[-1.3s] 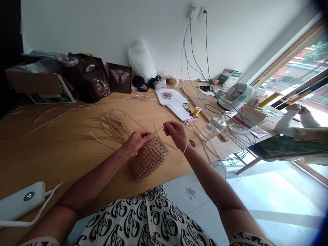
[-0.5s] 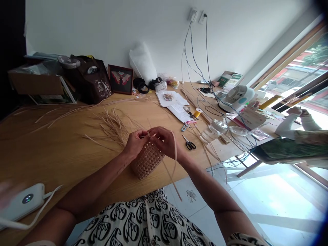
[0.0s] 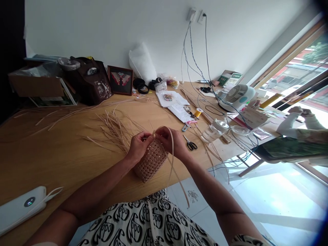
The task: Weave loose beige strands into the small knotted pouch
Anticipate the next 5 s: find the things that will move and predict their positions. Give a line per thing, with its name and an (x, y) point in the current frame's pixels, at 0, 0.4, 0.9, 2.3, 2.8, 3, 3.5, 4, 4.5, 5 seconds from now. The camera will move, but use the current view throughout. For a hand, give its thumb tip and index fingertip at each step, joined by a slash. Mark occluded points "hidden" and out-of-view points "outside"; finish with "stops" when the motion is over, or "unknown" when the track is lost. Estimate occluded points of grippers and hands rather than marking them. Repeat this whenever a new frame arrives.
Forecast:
small woven beige pouch: (151, 160) (151, 161) (151, 162) (146, 165) (143, 164) (142, 165) (148, 160) (150, 159) (151, 163) (150, 162)
long beige weaving strand: (173, 149) (179, 150) (187, 150) (203, 165) (198, 169) (197, 169) (202, 155) (208, 159) (197, 161) (204, 162)
left hand: (156, 137)/(153, 136) (155, 138)/(154, 137) (156, 139)/(155, 140) (154, 142)/(154, 142) (154, 138)/(153, 140) (154, 137)/(153, 141) (153, 135)/(153, 139) (154, 136)/(154, 140) (158, 140)/(156, 143) (155, 136)/(154, 141)
right hand: (158, 136)/(155, 135) (155, 133)/(156, 128) (156, 132)/(157, 135) (155, 140)/(153, 143) (152, 149)/(149, 149) (153, 151)/(149, 152) (164, 133)/(162, 135) (159, 127)/(156, 128) (146, 130)/(144, 132) (159, 138)/(158, 139)

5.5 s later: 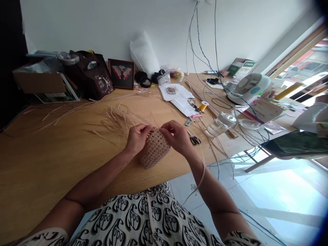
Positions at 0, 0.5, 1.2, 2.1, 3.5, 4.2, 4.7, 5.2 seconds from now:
long beige weaving strand: (203, 157) (196, 155) (190, 151) (189, 152) (186, 166) (187, 166) (189, 165) (187, 166)
left hand: (153, 127)/(155, 129) (150, 131)/(154, 137) (147, 127)/(149, 132) (150, 130)/(152, 136) (154, 141)/(151, 142) (151, 141)/(152, 142) (153, 141)/(152, 144) (152, 134)/(153, 136)
right hand: (163, 130)/(162, 132) (161, 131)/(160, 134) (161, 127)/(161, 129) (161, 127)/(160, 129) (157, 141)/(157, 128) stops

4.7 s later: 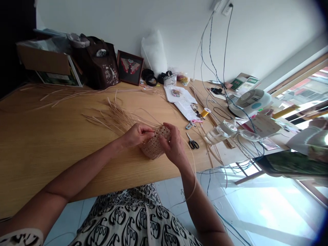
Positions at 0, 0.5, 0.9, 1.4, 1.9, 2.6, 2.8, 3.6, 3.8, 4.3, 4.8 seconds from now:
small woven beige pouch: (155, 143) (154, 143) (154, 145) (157, 146) (158, 144) (156, 145) (156, 147) (154, 148) (154, 148) (156, 151) (157, 149)
long beige weaving strand: (194, 162) (192, 163) (194, 171) (209, 174) (210, 180) (181, 155) (180, 180) (180, 180) (180, 180) (177, 177) (180, 168)
left hand: (155, 136)/(153, 139) (156, 129)/(155, 131) (159, 132)/(155, 134) (159, 132)/(160, 134) (154, 124)/(154, 132) (154, 132)/(154, 133) (154, 133)/(156, 134) (151, 130)/(154, 131) (152, 130)/(153, 131) (160, 138)/(158, 141) (160, 134)/(156, 138)
right hand: (161, 136)/(163, 125) (160, 137)/(162, 125) (162, 138)/(164, 127) (168, 126)/(167, 129) (173, 128)/(169, 122) (206, 144)/(203, 140) (170, 141)/(176, 123) (155, 143)/(162, 121) (156, 144)/(160, 124) (164, 131)/(158, 131) (162, 130)/(159, 131)

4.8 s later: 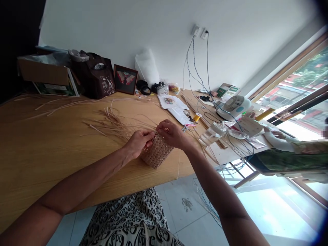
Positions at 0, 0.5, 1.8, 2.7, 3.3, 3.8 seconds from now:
left hand: (159, 134)/(155, 138) (157, 133)/(153, 136) (160, 134)/(158, 139) (151, 127)/(149, 134) (157, 129)/(157, 139) (154, 130)/(154, 139)
right hand: (160, 131)/(157, 132) (163, 131)/(161, 131) (165, 133)/(163, 124) (155, 135)/(156, 137) (160, 131)/(160, 133) (163, 129)/(163, 132)

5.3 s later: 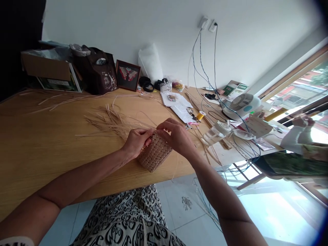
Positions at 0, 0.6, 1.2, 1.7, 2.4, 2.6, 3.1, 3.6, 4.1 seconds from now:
small woven beige pouch: (155, 151) (157, 152) (155, 156) (157, 155) (155, 154) (159, 152) (163, 146) (163, 146) (163, 149)
long beige weaving strand: (178, 160) (178, 160) (179, 167) hidden hidden hidden hidden hidden (181, 164)
left hand: (156, 130)/(153, 138) (156, 128)/(153, 139) (151, 124)/(149, 136) (152, 123)/(150, 135) (158, 132)/(157, 135) (158, 134)/(157, 137) (160, 135)/(158, 136) (159, 132)/(157, 138) (158, 129)/(155, 138)
right hand: (159, 130)/(157, 131) (166, 129)/(161, 130) (154, 136)/(155, 138) (166, 132)/(165, 136) (170, 140)/(168, 134) (169, 140)/(168, 135) (172, 140)/(170, 131) (170, 140)/(168, 132) (157, 133)/(156, 137)

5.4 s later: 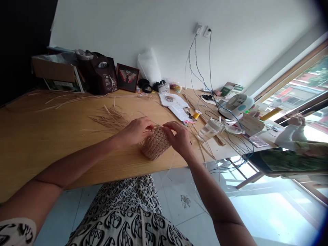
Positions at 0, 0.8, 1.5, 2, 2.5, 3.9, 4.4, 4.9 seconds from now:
small woven beige pouch: (155, 143) (154, 147) (154, 145) (155, 146) (155, 145) (154, 145) (152, 144) (147, 142)
long beige weaving strand: (173, 159) hidden hidden hidden hidden (168, 156) (167, 156) (158, 153)
left hand: (154, 132)/(155, 130) (147, 140)/(139, 144) (145, 140)/(143, 147) (148, 143)/(150, 146) (143, 139)/(144, 142) (145, 141)/(145, 140) (144, 132)/(144, 128) (142, 129)/(138, 123)
right hand: (166, 128)/(162, 127) (158, 148)/(159, 135) (157, 146)/(157, 133) (157, 149)/(156, 135) (158, 143)/(158, 131) (166, 134)/(163, 136) (167, 131)/(165, 133) (156, 143)/(160, 125)

